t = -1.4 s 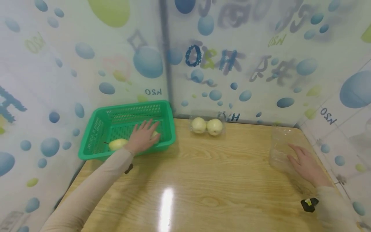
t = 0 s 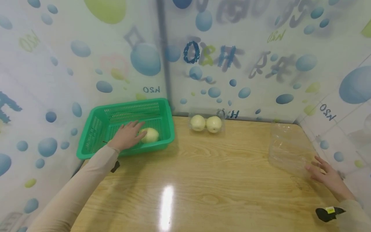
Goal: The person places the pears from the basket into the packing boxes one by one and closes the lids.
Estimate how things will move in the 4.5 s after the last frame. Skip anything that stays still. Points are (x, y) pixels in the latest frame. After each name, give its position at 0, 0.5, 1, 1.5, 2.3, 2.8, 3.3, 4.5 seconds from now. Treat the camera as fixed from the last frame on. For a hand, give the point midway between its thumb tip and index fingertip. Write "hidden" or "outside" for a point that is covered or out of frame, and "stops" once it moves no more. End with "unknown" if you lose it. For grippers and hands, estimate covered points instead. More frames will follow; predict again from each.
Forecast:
clear plastic clamshell box: (290, 151) (288, 151) (284, 151) (274, 153) (260, 157) (251, 160) (243, 163) (218, 164)
left hand: (142, 128) (141, 129) (141, 130) (142, 130) (144, 127) (145, 130) (145, 129) (149, 129)
right hand: (310, 161) (308, 161) (303, 163) (294, 162) (280, 171) (272, 174) (263, 176) (237, 175)

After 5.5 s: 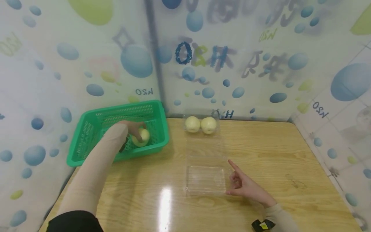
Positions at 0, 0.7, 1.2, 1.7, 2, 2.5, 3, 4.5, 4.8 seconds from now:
round pale yellow pear: (141, 137) (139, 134) (137, 129) (139, 127) (141, 125) (146, 122) (152, 123) (172, 137) (175, 141)
left hand: (141, 135) (138, 131) (136, 127) (138, 124) (139, 123) (144, 119) (149, 121) (169, 135) (172, 139)
right hand: (225, 175) (221, 175) (218, 175) stops

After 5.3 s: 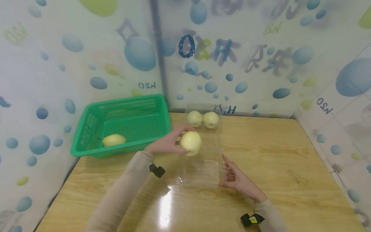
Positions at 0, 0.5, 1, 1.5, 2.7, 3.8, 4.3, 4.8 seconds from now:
round pale yellow pear: (190, 143) (200, 156) (204, 166) (211, 170) stops
left hand: (188, 141) (199, 155) (204, 165) (210, 170) (212, 171) (202, 165) (196, 162) (190, 156)

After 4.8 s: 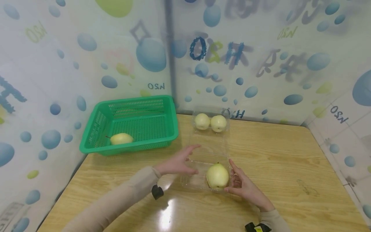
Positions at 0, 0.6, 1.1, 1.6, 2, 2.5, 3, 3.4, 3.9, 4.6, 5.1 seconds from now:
left hand: (197, 159) (191, 152) (187, 147) (182, 141) (178, 137) (173, 132) (167, 130) (164, 127) (155, 125) (145, 127) (136, 130)

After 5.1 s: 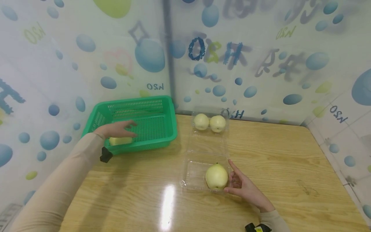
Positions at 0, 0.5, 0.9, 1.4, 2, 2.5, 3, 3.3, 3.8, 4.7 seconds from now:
oval yellow pear with stem: (121, 140) (121, 140) (121, 140) (122, 139) (124, 139) (124, 139) (125, 138) (125, 137) (126, 134) (131, 132)
left hand: (135, 131) (123, 136) (121, 137) (120, 139) (126, 137) (123, 140) (123, 138) (123, 137) (126, 131) (131, 129)

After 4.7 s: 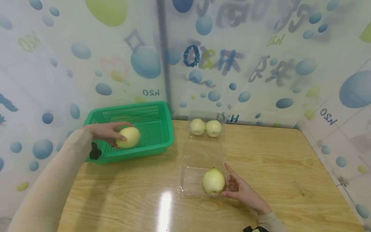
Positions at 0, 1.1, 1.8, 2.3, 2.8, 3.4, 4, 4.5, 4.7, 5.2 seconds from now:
oval yellow pear with stem: (128, 137) (140, 138) (150, 143) (159, 147) (169, 154) (180, 160) (189, 165) (193, 168) (194, 169) (194, 172)
left hand: (127, 135) (138, 136) (149, 139) (159, 145) (168, 151) (180, 157) (188, 162) (192, 167) (193, 167) (194, 170)

